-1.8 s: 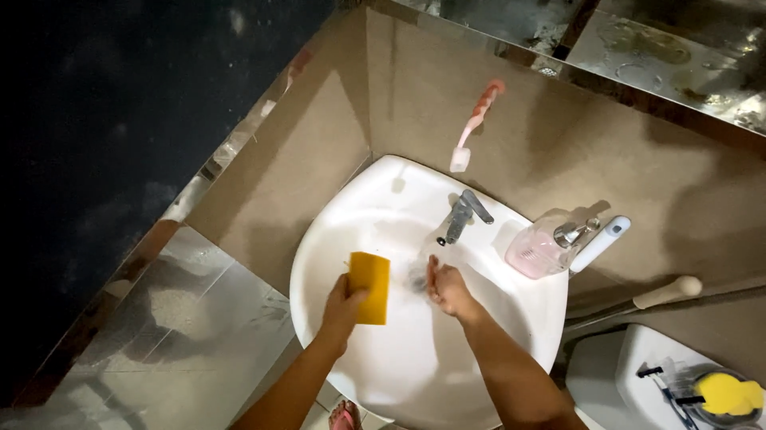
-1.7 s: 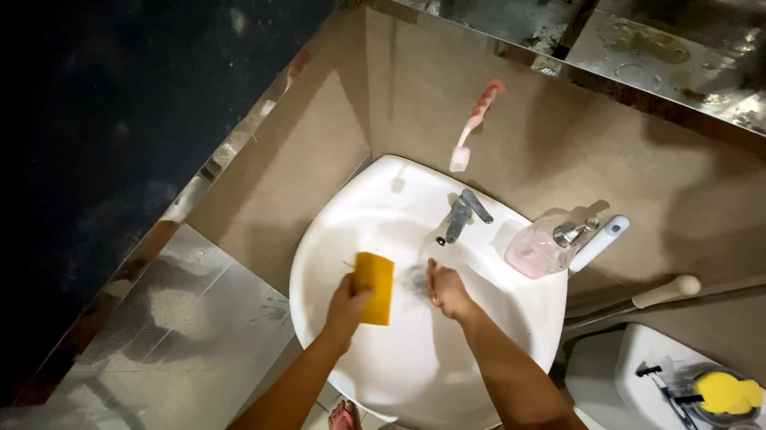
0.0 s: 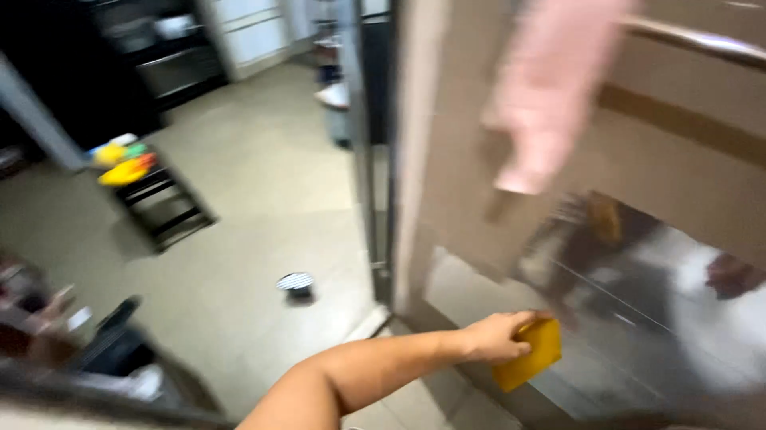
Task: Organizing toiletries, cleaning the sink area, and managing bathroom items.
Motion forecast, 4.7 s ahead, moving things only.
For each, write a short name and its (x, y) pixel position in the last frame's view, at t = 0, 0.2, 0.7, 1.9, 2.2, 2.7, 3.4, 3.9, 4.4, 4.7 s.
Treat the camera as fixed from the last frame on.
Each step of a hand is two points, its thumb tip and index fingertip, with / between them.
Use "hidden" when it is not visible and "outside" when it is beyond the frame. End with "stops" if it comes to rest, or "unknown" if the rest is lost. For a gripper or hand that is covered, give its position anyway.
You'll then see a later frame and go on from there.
yellow sponge: (529, 352) (432, 289) (281, 234) outside outside outside outside outside outside outside
orange soap bar: hidden (533, 330) (338, 234) (47, 176) outside outside outside outside outside hidden
left hand: (523, 348)/(549, 313) (430, 283)/(444, 253) (278, 229)/(266, 206) outside outside outside outside outside outside outside
right hand: (604, 404)/(601, 391) (516, 323)/(516, 315) (326, 236)/(326, 231) (26, 165)/(26, 174) outside outside outside outside outside outside

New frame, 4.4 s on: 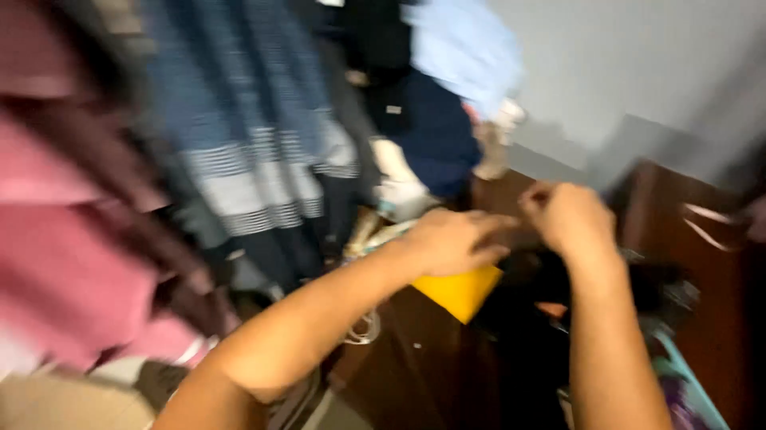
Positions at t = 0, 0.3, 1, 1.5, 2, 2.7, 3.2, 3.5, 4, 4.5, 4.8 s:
yellow sponge: (458, 287) (189, 342) outside outside outside outside outside outside outside outside outside
left hand: (499, 262)/(509, 232) (202, 289)/(194, 268) outside outside outside outside outside outside outside outside outside
right hand: (527, 203)/(529, 197) (288, 256)/(290, 255) outside outside outside outside outside outside outside outside outside

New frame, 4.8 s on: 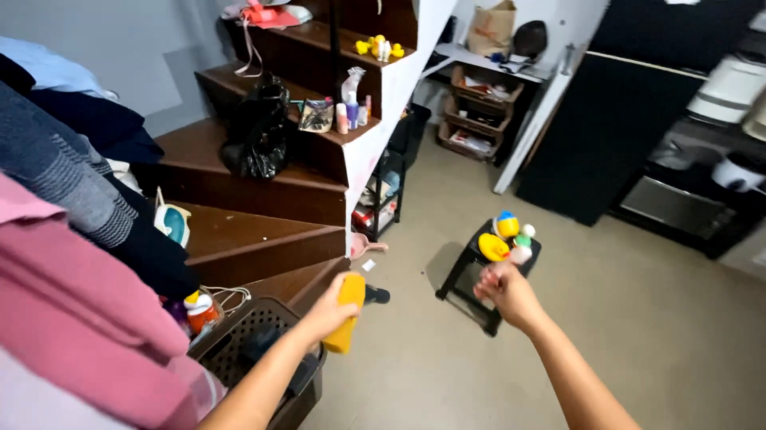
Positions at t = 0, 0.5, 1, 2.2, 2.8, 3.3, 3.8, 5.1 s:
yellow sponge: (345, 313) (330, 221) (320, 167) (346, 153) (348, 151) (319, 177) (287, 378) hidden
pink toothbrush with head cap: (503, 271) (443, 134) (430, 33) outside outside hidden hidden hidden
left hand: (358, 311)/(357, 277) (338, 216)/(333, 194) (327, 166)/(319, 146) (352, 151)/(338, 139) (352, 148)/(336, 133) (323, 171)/(290, 161) (281, 365)/(219, 421) unknown
right hand: (480, 286)/(491, 283) (431, 142)/(433, 138) (426, 45)/(425, 44) outside outside (292, 63)/(287, 63) (249, 367)/(192, 403) unknown

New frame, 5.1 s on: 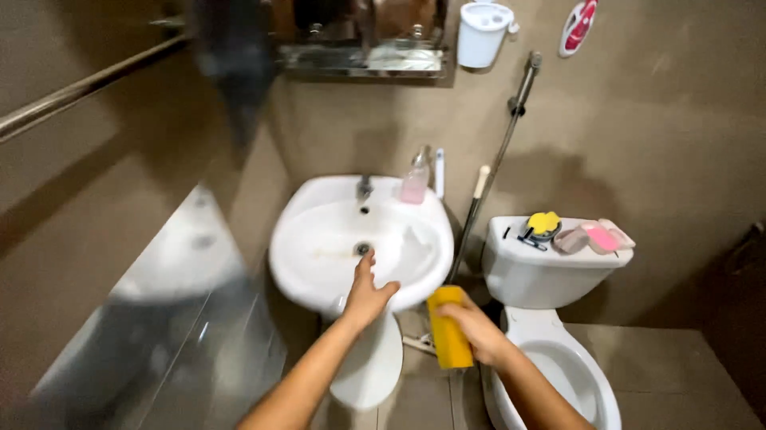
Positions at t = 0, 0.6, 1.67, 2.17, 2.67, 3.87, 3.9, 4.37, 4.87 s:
yellow sponge: (450, 327) (482, 269) hidden (380, 216) (420, 220) (379, 226) (379, 227) (375, 237) (423, 221)
clear pump bottle of pink soap: (415, 180) (416, 182) hidden outside (196, 156) outside outside outside hidden
left hand: (396, 288)/(370, 256) (424, 204)/(404, 170) unknown
right hand: (440, 311)/(438, 300) (479, 252)/(478, 253) unknown

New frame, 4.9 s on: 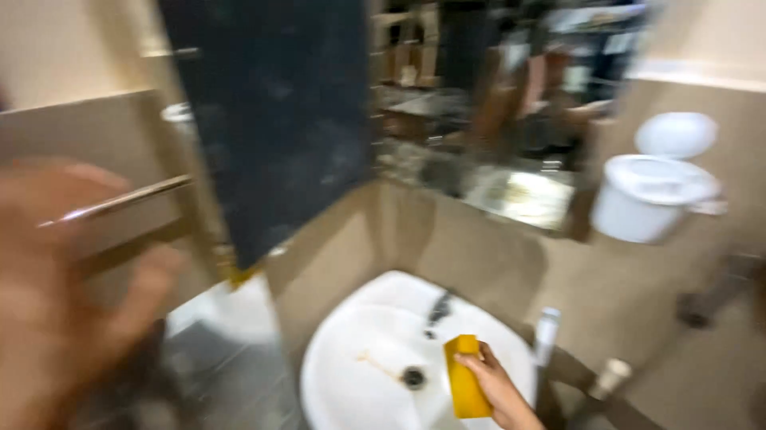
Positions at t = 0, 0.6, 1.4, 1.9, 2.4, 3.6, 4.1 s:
yellow sponge: (467, 376) (612, 396) (488, 367) (422, 419) (393, 424) outside outside
metal bidet sprayer: (724, 287) (724, 287) (724, 287) (718, 287) (764, 278) (541, 419) (511, 382)
left hand: (223, 266)/(192, 202) (502, 320)/(506, 274) (488, 345)/(473, 315) (427, 387)/(418, 375) (401, 406)/(400, 390) outside/(408, 408) outside
right hand: (461, 356)/(466, 344) (612, 364)/(616, 345) (502, 351)/(493, 335) (676, 302)/(700, 291) (712, 289)/(710, 282) outside/(529, 404) (497, 389)/(507, 364)

